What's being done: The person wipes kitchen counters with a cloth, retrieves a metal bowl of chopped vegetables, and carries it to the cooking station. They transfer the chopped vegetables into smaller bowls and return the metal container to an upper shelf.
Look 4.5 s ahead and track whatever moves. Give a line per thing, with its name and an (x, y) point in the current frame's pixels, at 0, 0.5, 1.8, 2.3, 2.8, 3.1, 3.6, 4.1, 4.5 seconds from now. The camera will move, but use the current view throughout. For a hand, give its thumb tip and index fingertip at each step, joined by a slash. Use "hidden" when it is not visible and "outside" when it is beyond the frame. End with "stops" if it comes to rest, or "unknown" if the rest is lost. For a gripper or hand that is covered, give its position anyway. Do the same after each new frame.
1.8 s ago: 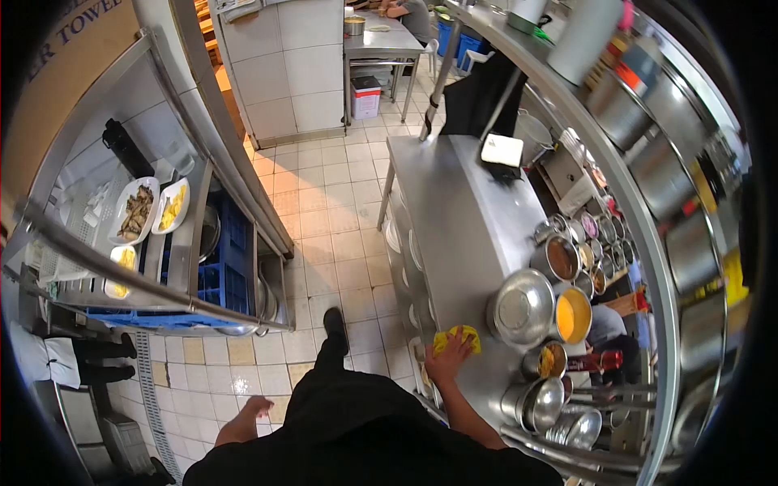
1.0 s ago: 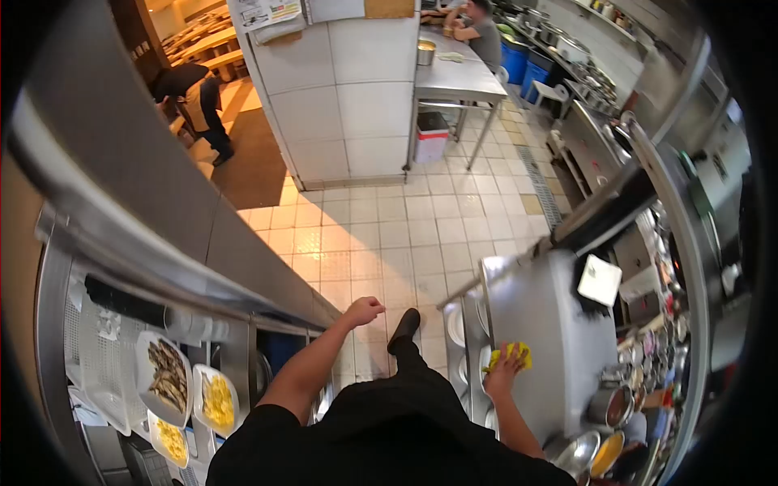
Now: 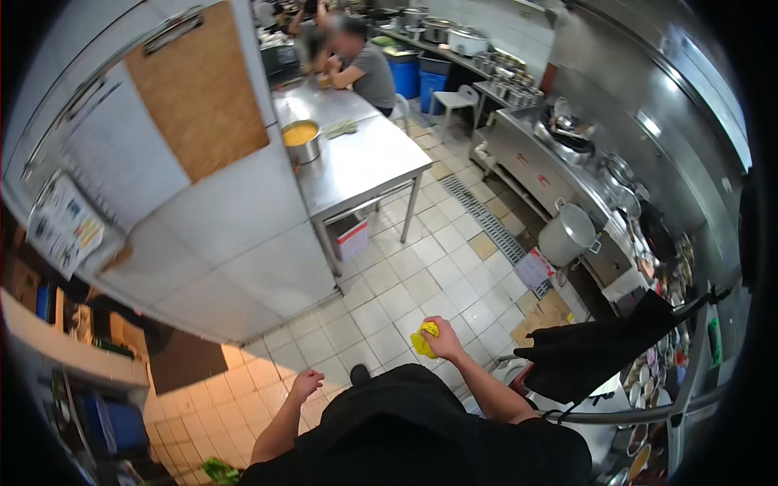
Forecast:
yellow cleaning cloth: (425, 339) (442, 234) (369, 125) (362, 157) (336, 185) (336, 185) (336, 185) (336, 188) (370, 142)
small red-orange strap: hidden (293, 167) (293, 167) (293, 167) (293, 167) (304, 164) (312, 163) stops
left hand: (322, 373)/(321, 377) (339, 289)/(335, 293) (382, 289)/(385, 292) (410, 260)/(416, 267) (431, 269)/(436, 274) (436, 270)/(440, 273) (410, 285)/(413, 287) (416, 292)/(418, 294) (410, 276)/(413, 279)
right hand: (422, 333)/(426, 321) (447, 226)/(447, 217) (361, 124)/(360, 116) (363, 161)/(355, 151) (301, 183)/(289, 175) (313, 175)/(309, 175) (345, 152)/(341, 151) (344, 191)/(331, 187) (377, 145)/(370, 138)

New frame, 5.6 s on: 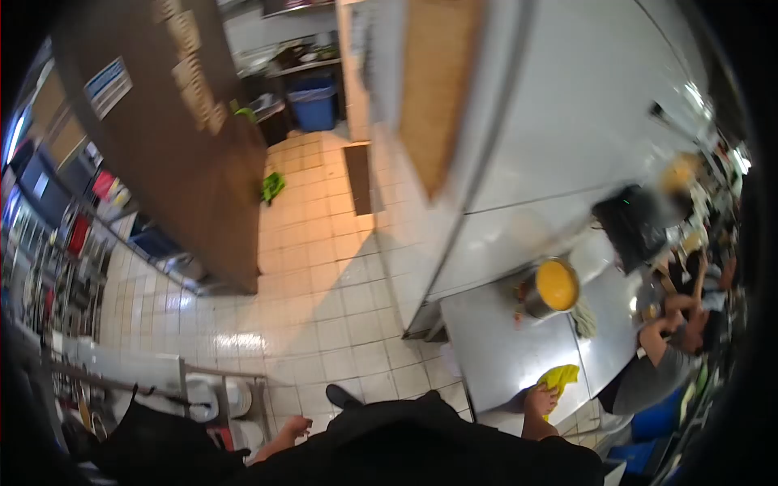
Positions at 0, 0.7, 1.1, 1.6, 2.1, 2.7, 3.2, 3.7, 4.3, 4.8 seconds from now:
yellow cleaning cloth: (557, 384) (369, 330) (189, 285) (122, 368) (105, 354) (82, 348) (67, 347) (68, 353) (69, 341) (62, 352)
left hand: (315, 423)/(312, 426) (241, 359)/(243, 362) (171, 297)/(184, 296) (113, 361)/(112, 369) (101, 347)/(95, 354) (77, 341)/(73, 346) (62, 343)/(60, 349) (61, 350)/(59, 354) (61, 338)/(59, 342) (53, 331)/(51, 336)
right hand: (543, 383)/(556, 385) (365, 329)/(371, 320) (192, 289)/(188, 282) (153, 290)/(157, 287) (169, 274)/(175, 273) (114, 266)/(116, 267) (95, 273)/(98, 273) (92, 276)/(96, 276) (78, 274)/(81, 274) (70, 286)/(73, 286)

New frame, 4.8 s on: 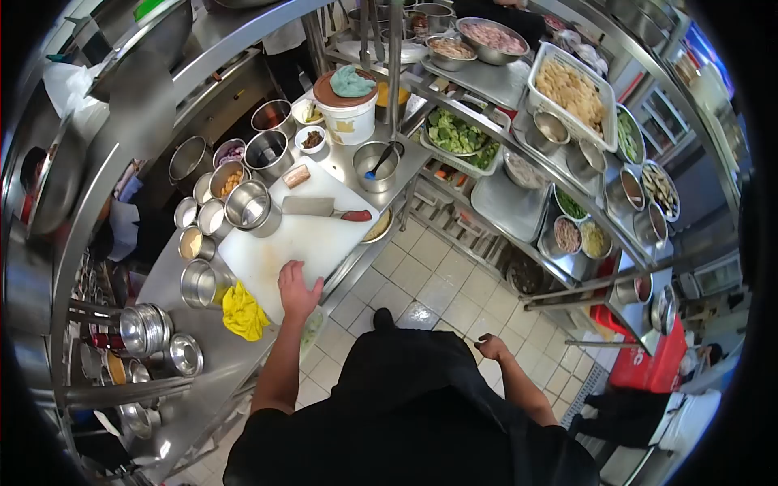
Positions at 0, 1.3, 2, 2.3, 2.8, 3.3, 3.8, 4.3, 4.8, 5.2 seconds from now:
left hand: (319, 281)/(302, 263) (332, 274)/(316, 250) (333, 273)/(316, 252) (335, 272)/(316, 252) (341, 283)/(323, 263) (375, 402)/(378, 399) (371, 355)/(367, 356) (375, 363)/(372, 366) (401, 353)/(397, 351) (409, 347)/(403, 349)
right hand: (474, 345)/(479, 339) (371, 217)/(368, 209) (424, 243)/(419, 234) (531, 297)/(530, 295) (532, 329)/(525, 323) (533, 335)/(537, 336) (535, 341)/(533, 333) (536, 358)/(533, 361) (537, 315)/(535, 314) (543, 326)/(539, 316)

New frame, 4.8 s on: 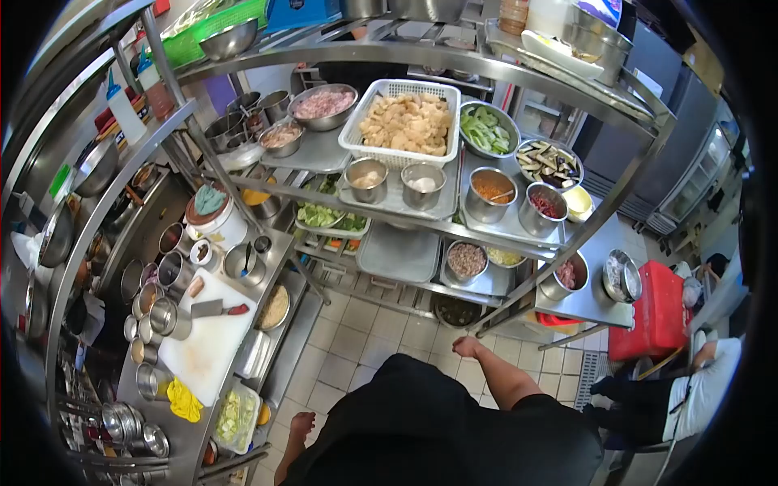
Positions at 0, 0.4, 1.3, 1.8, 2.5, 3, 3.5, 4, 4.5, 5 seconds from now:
left hand: (317, 417)/(316, 416) (322, 411)/(320, 414) (317, 420)/(319, 424) (313, 405)/(314, 410) (318, 409)/(319, 413) (320, 440)/(318, 433) (308, 377)/(307, 379) (240, 208)/(232, 198) (220, 120)/(215, 108) (229, 148)/(227, 139)
right hand: (452, 351)/(452, 349) (472, 356)/(468, 347) (468, 354)/(466, 355) (463, 360)/(463, 360) (420, 281)/(405, 263) (410, 70)/(395, 35) outside outside (354, 4)/outside (339, 7)/outside

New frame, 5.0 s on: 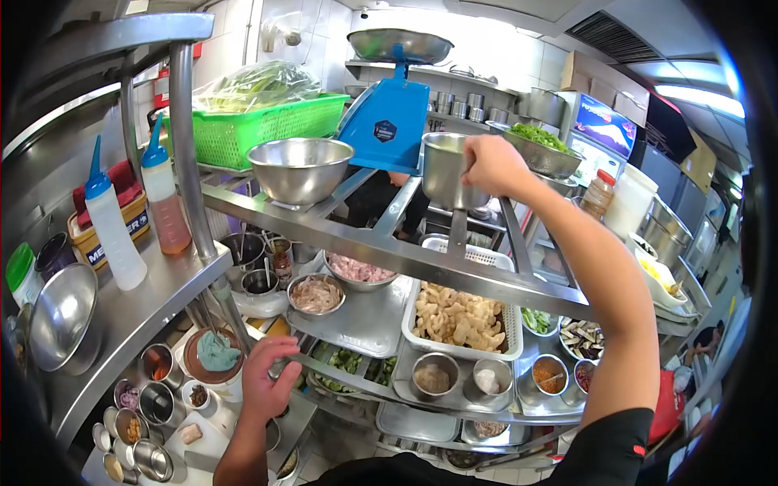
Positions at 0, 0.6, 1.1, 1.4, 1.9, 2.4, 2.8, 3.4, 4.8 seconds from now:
metal bowl of chopped green vegetables: (453, 170) (428, 173) (433, 177) hidden hidden hidden hidden hidden outside
left hand: (298, 366)/(294, 352) (313, 403)/(311, 395) (321, 429)/(315, 421) (340, 452)/(332, 442) outside outside unknown
right hand: (469, 179)/(474, 165) (460, 196)/(466, 179) (459, 208)/(465, 168) (442, 175)/(455, 124) (403, 164)/(412, 90) outside unknown

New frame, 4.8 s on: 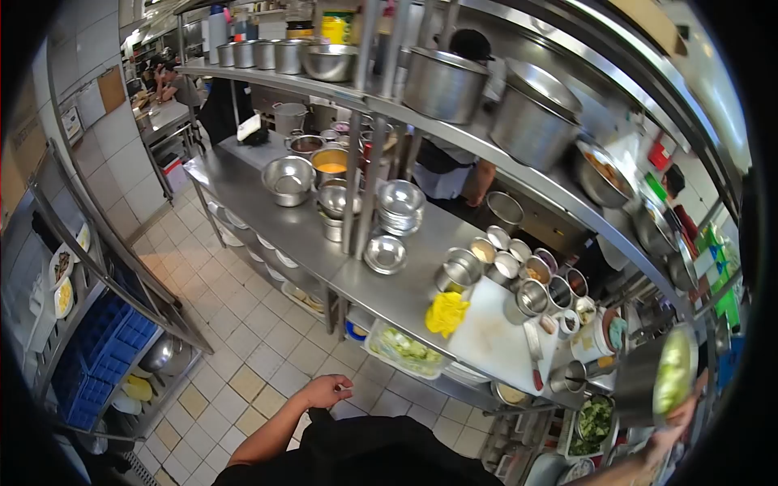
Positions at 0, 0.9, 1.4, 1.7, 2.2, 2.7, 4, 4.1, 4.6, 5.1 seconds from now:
metal bowl of chopped green vegetables: (658, 377) (239, 215) (215, 188) (199, 172) (171, 151) (179, 125) (261, 86) (266, 85) (301, 84) (332, 86)
left hand: (352, 395)/(350, 386) (208, 262)/(207, 260) (182, 304)/(183, 307) (151, 255)/(153, 257) (135, 228)/(134, 231) (137, 186)/(137, 188) (252, 89)/(257, 87) (257, 86)/(262, 83) (292, 84)/(296, 81) (322, 85)/(327, 82)
right hand: (665, 416)/(674, 406) (247, 231)/(258, 219) (211, 200)/(220, 194) (191, 182)/(201, 178) (166, 158)/(175, 155) (172, 130)/(179, 129) (251, 88)/(255, 88) (255, 88)/(260, 89) (309, 101)/(310, 103) (366, 118)/(370, 120)

